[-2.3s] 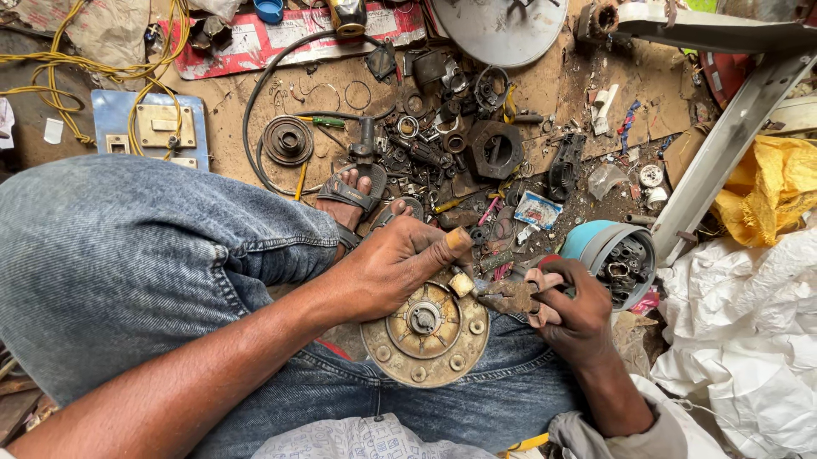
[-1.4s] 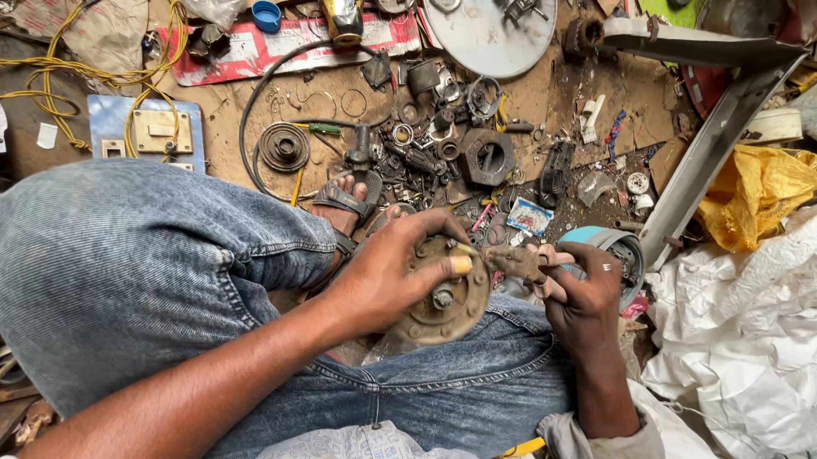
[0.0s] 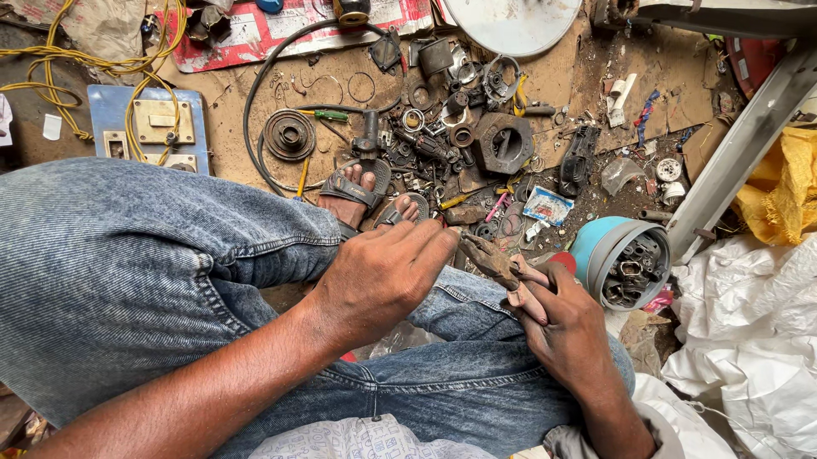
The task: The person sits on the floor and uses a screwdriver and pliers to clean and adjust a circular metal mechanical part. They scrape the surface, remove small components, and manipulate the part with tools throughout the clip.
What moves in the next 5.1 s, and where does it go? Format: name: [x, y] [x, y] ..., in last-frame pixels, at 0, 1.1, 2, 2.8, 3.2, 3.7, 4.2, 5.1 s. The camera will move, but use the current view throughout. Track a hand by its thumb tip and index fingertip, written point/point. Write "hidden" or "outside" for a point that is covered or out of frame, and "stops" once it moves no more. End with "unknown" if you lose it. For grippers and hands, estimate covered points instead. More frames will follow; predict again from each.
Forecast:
left hand: [432, 267]/[448, 237] [451, 262]/[451, 237] [439, 263]/[448, 245] [421, 263]/[438, 247] [412, 262]/[438, 245] [410, 269]/[436, 253] [407, 279]/[441, 253] [427, 264]/[433, 239]
right hand: [514, 303]/[516, 283] [522, 294]/[520, 276] [529, 293]/[531, 248] [523, 305]/[511, 264] [514, 308]/[505, 273] [518, 309]/[504, 271] [524, 311]/[507, 273] [536, 289]/[537, 264]

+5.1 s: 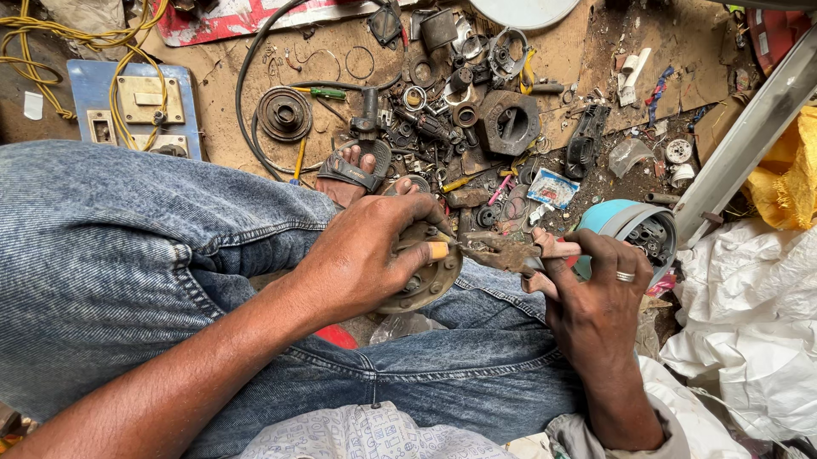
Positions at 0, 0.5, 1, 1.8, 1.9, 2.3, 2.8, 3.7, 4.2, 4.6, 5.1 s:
round metal plate with central stud: [419, 270] [407, 281] [405, 284] [436, 266] [434, 259] [441, 264] [440, 266] [453, 325] [453, 331] [447, 296] [438, 276]
rusty pliers with pink handles: [514, 254] [505, 258] [496, 265] [517, 249] [534, 250] [497, 271] [502, 267] [535, 286] [519, 277] [553, 257] [500, 271]
left hand: [430, 254]/[437, 227] [430, 257]/[431, 230] [437, 221]/[430, 229] [448, 298]/[487, 202] [448, 292]/[473, 196] [451, 319]/[472, 212] [446, 316]/[468, 215] [469, 348]/[494, 281] [466, 356]/[481, 299] [452, 325]/[491, 242] [450, 321]/[466, 216]
right hand: [543, 280]/[545, 254] [541, 276]/[541, 253] [523, 296]/[546, 282] [533, 288]/[538, 264] [543, 280]/[547, 256] [514, 306]/[512, 282] [510, 311]/[510, 281] [493, 316]/[501, 281] [490, 309]/[486, 292] [535, 282]/[539, 255] [515, 304]/[517, 275]

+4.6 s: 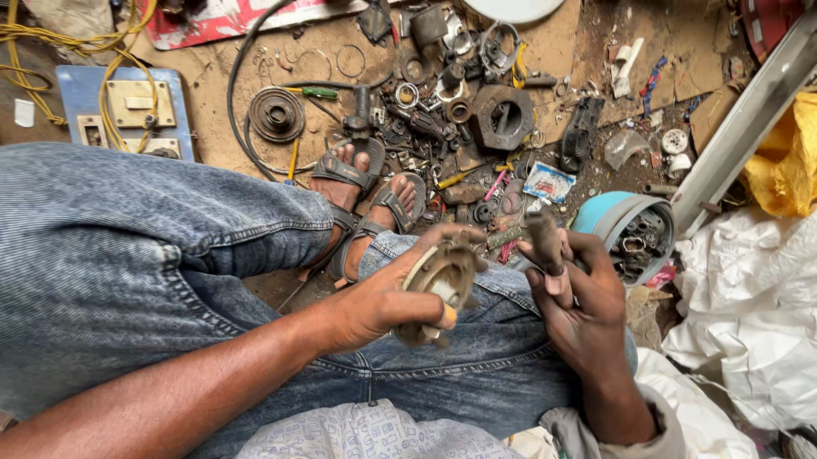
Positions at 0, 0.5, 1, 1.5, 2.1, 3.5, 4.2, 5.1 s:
round metal plate with central stud: [437, 291] [428, 271] [427, 264] [428, 264] [428, 274] [411, 255] stops
rusty pliers with pink handles: [545, 249] [493, 264] [486, 268] [480, 269] [503, 253] [492, 251] [488, 253] [485, 255]
left hand: [442, 319]/[481, 236] [441, 315]/[455, 210] [437, 313]/[445, 209] [442, 312]/[444, 210] [441, 314]/[457, 209] [429, 228]/[429, 229] [425, 215]/[423, 207] [431, 221]/[420, 195]
right hand: [527, 274]/[530, 247] [508, 297]/[509, 267] [504, 306]/[503, 276] [496, 311]/[498, 276] [508, 290]/[518, 260] [520, 293]/[521, 252] [514, 296]/[517, 254] [517, 298]/[518, 275]

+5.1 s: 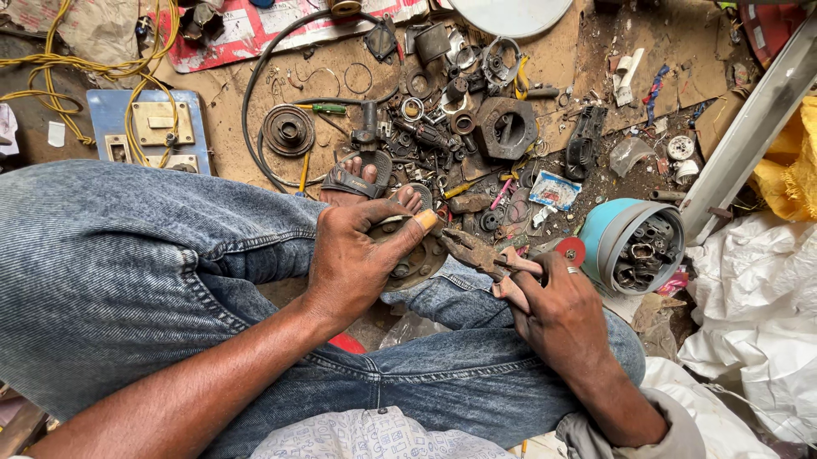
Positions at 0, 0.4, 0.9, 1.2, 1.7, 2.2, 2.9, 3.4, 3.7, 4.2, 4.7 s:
round metal plate with central stud: [406, 255] [403, 259] [401, 262] [399, 261] [401, 261] [398, 263] [442, 269] [427, 277] [417, 250] stops
rusty pliers with pink handles: [485, 258] [487, 253] [485, 253] [484, 253] [480, 250] [492, 244] [532, 234] [535, 229] [499, 244] [476, 251] [473, 256]
left hand: [427, 222]/[417, 198] [429, 220]/[414, 201] [420, 215]/[416, 208] [419, 211]/[413, 206] [419, 213]/[409, 208] [417, 205]/[409, 202] [402, 194]/[450, 205] [395, 195]/[444, 194] [392, 200]/[451, 193] [405, 216]/[444, 182] [391, 210]/[449, 193]
right hand: [517, 299]/[517, 276] [520, 287]/[518, 255] [526, 293]/[519, 251] [523, 294]/[520, 257] [502, 286]/[517, 271] [522, 284]/[519, 254] [502, 286]/[501, 247] [513, 288]/[507, 268] [512, 317]/[500, 289] [498, 318]/[484, 320] [490, 327]/[488, 325]

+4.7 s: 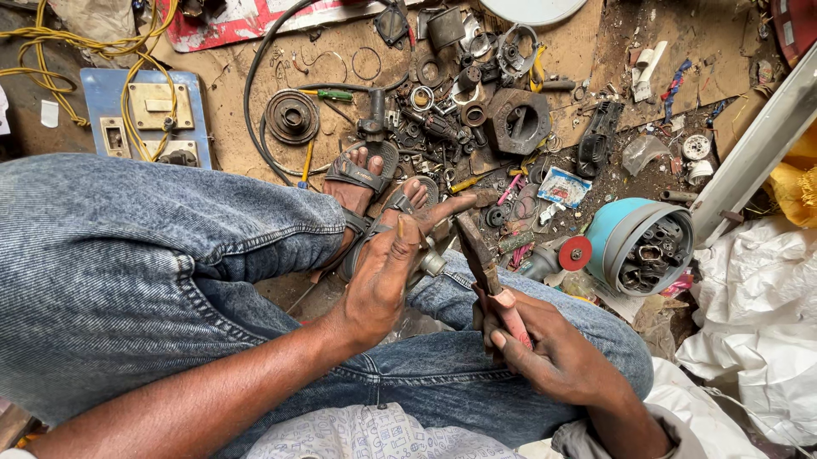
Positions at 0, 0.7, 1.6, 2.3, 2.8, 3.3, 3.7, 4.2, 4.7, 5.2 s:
round metal plate with central stud: [428, 259] [435, 286] [421, 276] [423, 277] [424, 281] [425, 283] [419, 279] [418, 277] [414, 284] [413, 293]
rusty pliers with pink handles: [484, 264] [525, 257] [504, 263] [502, 271] [501, 272] [507, 265] [506, 264] [500, 260] [498, 264] [501, 273]
left hand: [407, 222]/[465, 202] [446, 245]/[448, 239] [441, 240]/[437, 246] [443, 241]/[436, 235] [442, 245]/[436, 239] [442, 237]/[436, 236] [433, 238]/[428, 239] [434, 235]/[426, 237] [433, 240]/[423, 236] [441, 261]/[423, 254]
right hand: [499, 339]/[495, 335] [549, 294]/[551, 261] [532, 292]/[532, 246] [526, 300]/[539, 267] [522, 302]/[542, 277] [538, 291]/[539, 252] [548, 281]/[542, 249] [533, 281]/[542, 254] [532, 293]/[554, 278] [538, 294]/[552, 270]

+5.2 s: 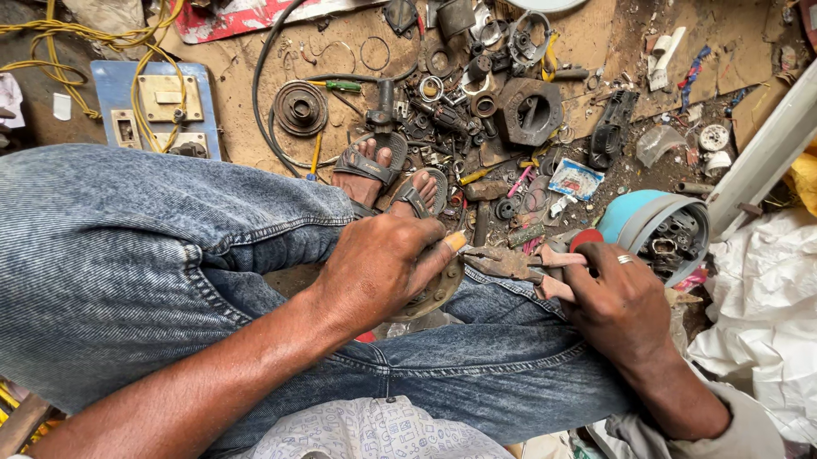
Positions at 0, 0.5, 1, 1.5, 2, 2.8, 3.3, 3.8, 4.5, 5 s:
round metal plate with central stud: [425, 283] [431, 283] [431, 283] [436, 290] [459, 309] [460, 305] [460, 311] [466, 328] [454, 327] [452, 334]
rusty pliers with pink handles: [513, 264] [513, 253] [516, 256] [568, 246] [542, 238] [525, 237] [479, 261] [494, 246] [474, 262] [443, 270]
left hand: [453, 251]/[435, 244] [450, 229]/[440, 227] [445, 227]/[436, 228] [436, 216]/[453, 229] [471, 296]/[480, 250] [468, 291]/[467, 267] [470, 290]/[473, 262] [436, 244]/[500, 272] [431, 248]/[492, 269] [472, 290]/[493, 310]
right hand: [551, 286]/[566, 261] [553, 264]/[569, 243] [559, 264]/[572, 255] [550, 275]/[556, 248] [511, 290]/[515, 261] [505, 278]/[514, 263] [501, 290]/[511, 262] [488, 285]/[496, 265] [481, 297]/[492, 271] [465, 310]/[469, 274]

